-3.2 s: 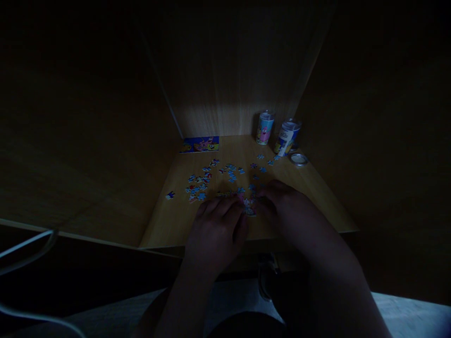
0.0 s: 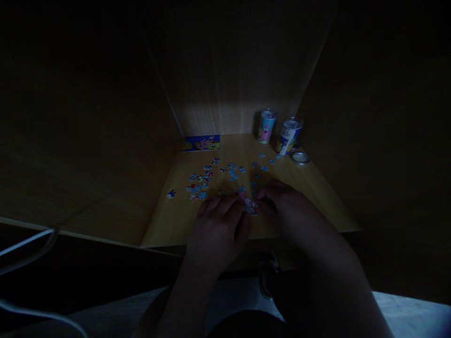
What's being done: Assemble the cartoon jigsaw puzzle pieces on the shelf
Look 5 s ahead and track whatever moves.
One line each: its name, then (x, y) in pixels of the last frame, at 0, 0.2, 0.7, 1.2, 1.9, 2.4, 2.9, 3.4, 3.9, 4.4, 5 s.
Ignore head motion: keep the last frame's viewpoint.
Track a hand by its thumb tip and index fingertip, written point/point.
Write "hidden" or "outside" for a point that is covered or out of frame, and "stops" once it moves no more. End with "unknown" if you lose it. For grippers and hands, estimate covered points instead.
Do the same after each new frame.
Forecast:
right hand: (261, 202)/(257, 206) (260, 201)/(256, 205) (256, 202)/(251, 204) (252, 199)/(249, 202) (247, 196)/(252, 201) stops

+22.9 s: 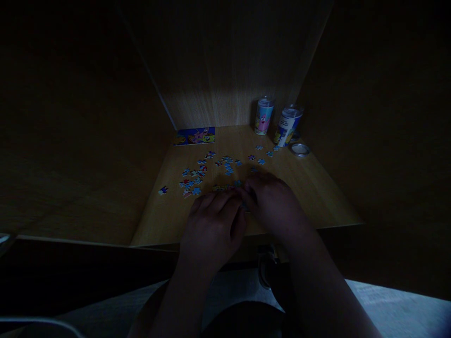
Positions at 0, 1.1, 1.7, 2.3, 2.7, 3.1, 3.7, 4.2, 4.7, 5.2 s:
small blue jigsaw piece: hidden hidden hidden hidden hidden hidden (264, 178) (264, 176) (255, 173) (251, 188)
left hand: (239, 212)/(243, 203) (239, 211)/(243, 203) (239, 211)/(243, 202) (238, 211)/(243, 202) (238, 211)/(244, 202) (238, 212)/(244, 200) (223, 205)/(233, 201) (204, 199)/(209, 196) (237, 212)/(245, 204) (238, 214)/(244, 207)
right hand: (242, 190)/(248, 196) (242, 191)/(248, 196) (242, 191)/(249, 196) (242, 191)/(249, 196) (259, 183)/(255, 187) (264, 182)/(260, 183) (277, 176)/(268, 176) (268, 180)/(266, 179) (263, 182)/(259, 178) (257, 190)/(257, 191)

